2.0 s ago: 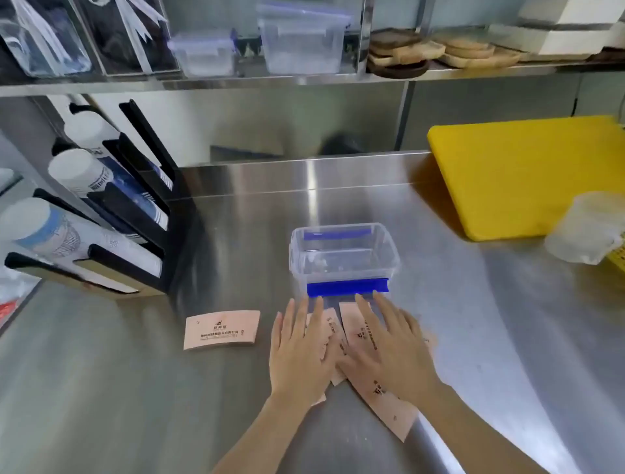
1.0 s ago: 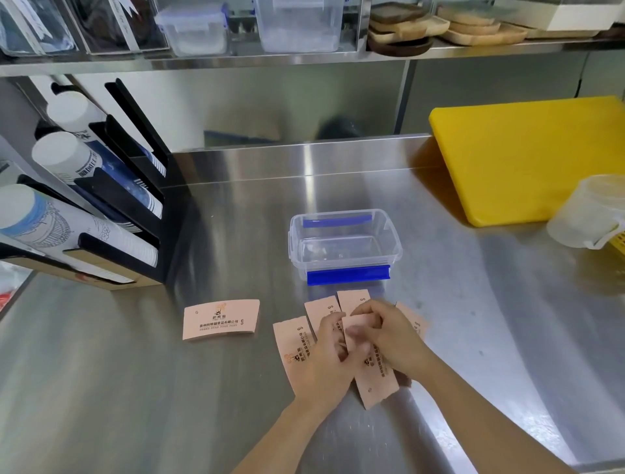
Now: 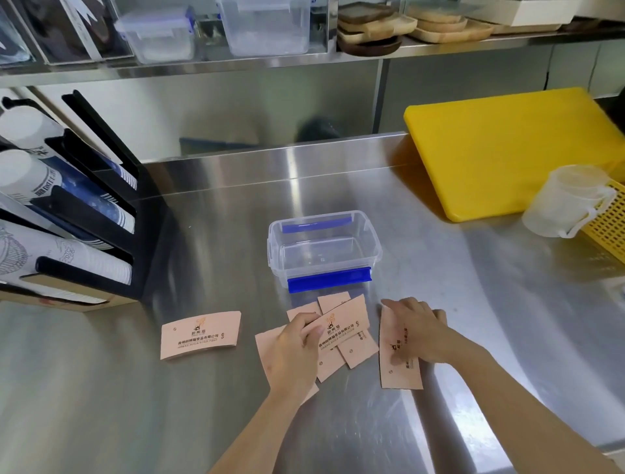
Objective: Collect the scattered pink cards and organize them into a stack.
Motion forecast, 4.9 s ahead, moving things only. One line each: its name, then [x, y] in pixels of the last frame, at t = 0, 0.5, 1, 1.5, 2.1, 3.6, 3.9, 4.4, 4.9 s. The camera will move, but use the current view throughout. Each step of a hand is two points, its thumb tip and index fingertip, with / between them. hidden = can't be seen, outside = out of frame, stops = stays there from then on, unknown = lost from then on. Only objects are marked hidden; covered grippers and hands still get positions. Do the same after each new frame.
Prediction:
pink printed card: [335, 325] [334, 317] [341, 322] [298, 306] [290, 307] hidden hidden hidden hidden
pink printed card: [399, 347] [372, 320] [344, 332] [300, 309] [293, 311] hidden hidden hidden hidden
pink printed card: [348, 330] [348, 330] [348, 330] [345, 328] [352, 349] [281, 314] [269, 315] [275, 319] hidden
pink printed card: [316, 342] [316, 342] [316, 342] [316, 342] [316, 342] [316, 342] [317, 342] [317, 328] [311, 326]
left hand: [317, 321]/[325, 318] [312, 321]/[325, 318] [323, 331]/[330, 317] [281, 318]/[292, 313] [277, 311]/[284, 304] [265, 324]/[268, 309] [253, 325]/[253, 312] [254, 329]/[258, 314] [293, 331]/[288, 310]
right hand: [389, 358]/[381, 300] [386, 300]/[391, 302] [363, 315]/[368, 295] [346, 340]/[340, 317] [346, 343]/[343, 316] [321, 322]/[323, 297] [312, 353]/[300, 289] [328, 311]/[339, 307] [324, 313]/[317, 293]

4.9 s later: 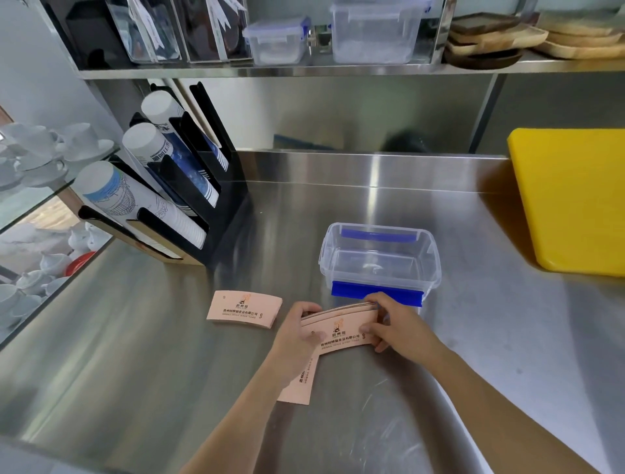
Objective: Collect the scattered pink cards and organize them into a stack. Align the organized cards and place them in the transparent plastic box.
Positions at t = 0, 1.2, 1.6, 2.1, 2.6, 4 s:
pink printed card: [341, 331] [297, 311] [310, 315] hidden hidden hidden
pink printed card: [300, 369] [322, 376] [335, 358] [339, 332] [339, 340] [338, 347]
left hand: [324, 332]/[324, 310] [281, 314]/[279, 298] [294, 318]/[293, 301] [307, 344]/[318, 315] [321, 344]/[312, 324] [302, 315]/[309, 328]
right hand: [360, 324]/[358, 303] [336, 355]/[335, 330] [351, 360]/[351, 336] [351, 321]/[355, 287] [360, 334]/[360, 325] [357, 316]/[353, 322]

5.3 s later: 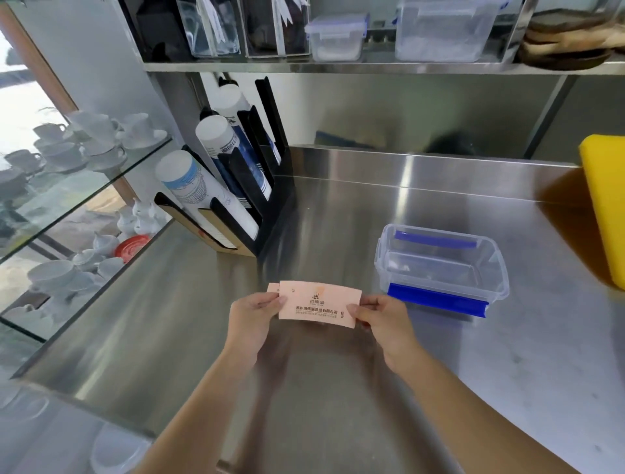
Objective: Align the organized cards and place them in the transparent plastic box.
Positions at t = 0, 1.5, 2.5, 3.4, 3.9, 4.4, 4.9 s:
stack of pink cards: [303, 301] [300, 307] [298, 308] [298, 313] [307, 314] [305, 310] [381, 266]
left hand: [284, 299]/[286, 296] [288, 320]/[281, 303] [276, 285]/[285, 295] [282, 330]/[278, 298] [282, 325]/[279, 302] [277, 324]/[268, 301] [346, 266]/[327, 274]
right hand: [348, 308]/[352, 303] [323, 320]/[333, 302] [333, 286]/[323, 297] [334, 289]/[324, 301] [330, 330]/[331, 294] [333, 322]/[340, 300] [417, 272]/[435, 267]

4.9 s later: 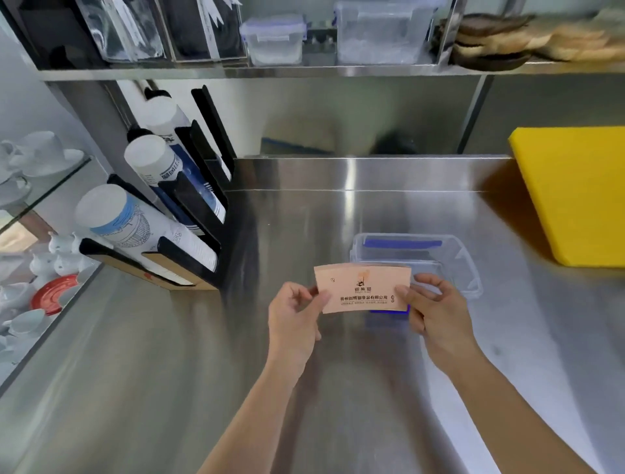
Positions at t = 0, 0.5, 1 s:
stack of pink cards: [362, 288] [417, 255] [409, 265]
left hand: [324, 292]/[306, 306] [383, 248]/[378, 251] [376, 263]/[377, 254]
right hand: [398, 287]/[416, 280] [446, 263]/[460, 260] [437, 266]/[430, 264]

